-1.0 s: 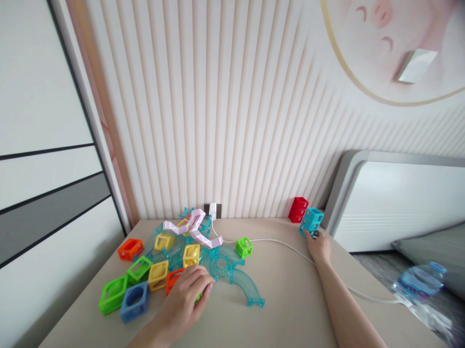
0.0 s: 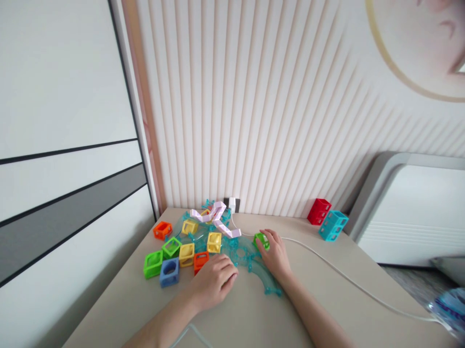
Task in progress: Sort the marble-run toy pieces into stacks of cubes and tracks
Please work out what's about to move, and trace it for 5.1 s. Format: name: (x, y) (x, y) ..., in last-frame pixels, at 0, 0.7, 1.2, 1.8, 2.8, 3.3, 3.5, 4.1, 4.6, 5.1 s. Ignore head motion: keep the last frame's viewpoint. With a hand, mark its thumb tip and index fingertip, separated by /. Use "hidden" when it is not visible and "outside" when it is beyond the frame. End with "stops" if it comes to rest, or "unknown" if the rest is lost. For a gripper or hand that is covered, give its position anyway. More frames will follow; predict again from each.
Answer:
green cube: (262, 242) (268, 236) (266, 240) (261, 244) (260, 246) (261, 243) (262, 240) (254, 254) (251, 263) (256, 256)
green cube: (153, 264) (153, 264) (153, 264) (153, 264) (149, 262) (154, 233) (194, 228) (230, 252) (234, 258) (240, 249)
left hand: (233, 274)/(235, 281) (235, 274)/(237, 277) (199, 238)/(204, 234) (149, 272)/(160, 252) (143, 265)/(165, 245) (150, 238)/(164, 217) (188, 228)/(190, 210) (233, 242)/(235, 237) (236, 248)/(238, 245) (233, 245)/(239, 237)
right hand: (258, 239)/(258, 231) (272, 235)/(270, 230) (269, 240)/(266, 233) (264, 245)/(261, 238) (264, 244)/(260, 238) (264, 243)/(261, 236) (263, 241)/(265, 231) (259, 248)/(251, 245) (254, 257)/(248, 253) (259, 249)/(252, 245)

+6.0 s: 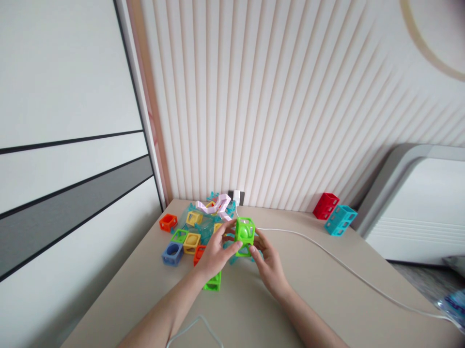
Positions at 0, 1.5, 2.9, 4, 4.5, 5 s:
green cube: (245, 248) (246, 245) (250, 249) (252, 253) (252, 255) (248, 256)
green cube: (246, 230) (256, 232) (254, 231) (253, 233) (251, 235) (246, 236)
green cube: (214, 281) (214, 281) (221, 269) (227, 230) (230, 236) (230, 237)
left hand: (241, 241)/(237, 221) (230, 234)/(234, 224) (228, 281)/(229, 259) (227, 239)/(224, 221) (228, 247)/(226, 224) (233, 250)/(228, 221)
right hand: (250, 246)/(252, 228) (256, 245)/(253, 232) (257, 245)/(254, 233) (259, 243)/(251, 234) (258, 243)/(250, 236) (252, 247)/(247, 236)

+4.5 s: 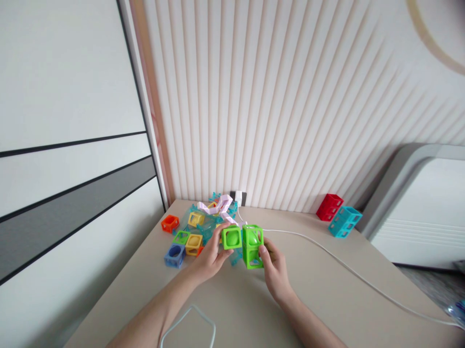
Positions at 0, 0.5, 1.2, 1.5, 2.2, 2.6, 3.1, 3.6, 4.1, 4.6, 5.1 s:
green cube: (254, 257) (250, 258) (241, 263) (242, 263) (248, 258) stops
green cube: (253, 237) (248, 237) (244, 243) stops
green cube: (232, 238) (231, 238) (226, 242) (227, 242) (224, 247) stops
left hand: (230, 248)/(228, 225) (235, 252)/(230, 223) (233, 250)/(231, 231) (235, 252)/(232, 228) (188, 229)/(189, 227) (187, 230)/(183, 226) (190, 235)/(184, 234) (192, 239)/(184, 234) (192, 241)/(184, 232) (193, 239)/(184, 233) (190, 233)/(185, 229)
right hand: (260, 245)/(252, 237) (254, 249)/(249, 238) (246, 257)/(246, 242) (246, 257)/(246, 242) (247, 260)/(249, 241) (249, 257)/(250, 240) stops

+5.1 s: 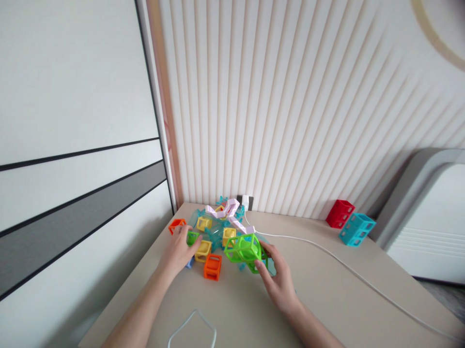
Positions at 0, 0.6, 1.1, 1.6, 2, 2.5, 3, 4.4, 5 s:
left hand: (198, 235)/(193, 231) (201, 242)/(196, 236) (202, 244)/(194, 233) (199, 240)/(196, 234) (193, 247)/(198, 231) (191, 252)/(197, 234) (192, 249)/(198, 232) (198, 235)/(196, 223) (197, 232)/(194, 227)

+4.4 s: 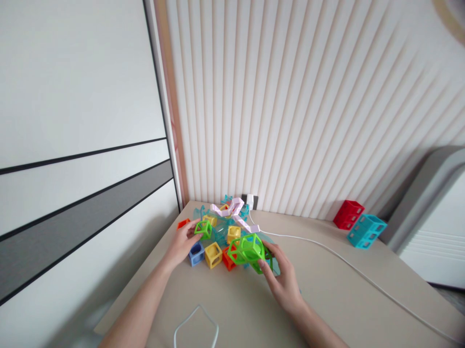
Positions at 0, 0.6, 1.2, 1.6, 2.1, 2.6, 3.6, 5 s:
green cube: (262, 262) (262, 261) (261, 262) (261, 262) (262, 261) (261, 261) (264, 258) (270, 252)
green cube: (252, 248) (252, 248) (251, 248) (251, 248) (251, 248) (250, 249) (259, 239) (275, 233)
green cube: (237, 251) (236, 252) (236, 251) (235, 252) (236, 252) (236, 252) (243, 242) (259, 228)
green cube: (203, 229) (201, 230) (202, 230) (204, 228) (212, 236) (210, 236) (236, 283) (253, 248)
left hand: (203, 232)/(201, 220) (202, 230)/(199, 225) (202, 229)/(200, 226) (203, 232)/(201, 223) (203, 242)/(213, 228) (208, 239)/(207, 230) (237, 300)/(237, 274) (253, 246)/(249, 240)
right hand: (260, 260)/(260, 243) (260, 259)/(260, 243) (259, 259)/(259, 243) (259, 259)/(259, 244) (260, 259)/(260, 243) (258, 260)/(257, 243) (267, 248)/(261, 239) (280, 243)/(272, 238)

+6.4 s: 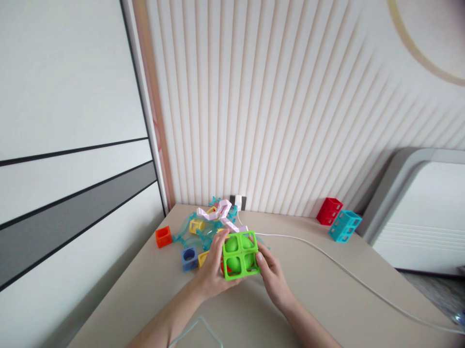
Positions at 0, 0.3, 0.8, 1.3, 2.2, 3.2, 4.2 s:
green cube: (250, 263) (250, 265) (255, 278) (257, 284) (248, 256) (301, 220) (314, 214)
green cube: (248, 242) (248, 243) (254, 254) (256, 258) (245, 237) (303, 211) (312, 208)
green cube: (232, 245) (230, 245) (235, 252) (237, 256) (232, 241) (291, 210) (303, 208)
green cube: (233, 266) (231, 268) (234, 277) (234, 280) (233, 263) (289, 219) (304, 214)
left hand: (243, 275)/(227, 232) (241, 280)/(226, 233) (245, 301)/(233, 240) (246, 307)/(235, 242) (235, 261)/(228, 231) (234, 263)/(252, 253) (230, 262)/(249, 250)
right hand: (256, 253)/(247, 241) (261, 260)/(250, 241) (256, 306)/(259, 242) (254, 312)/(260, 244) (244, 270)/(257, 236) (290, 215)/(317, 209) (296, 211)/(322, 213)

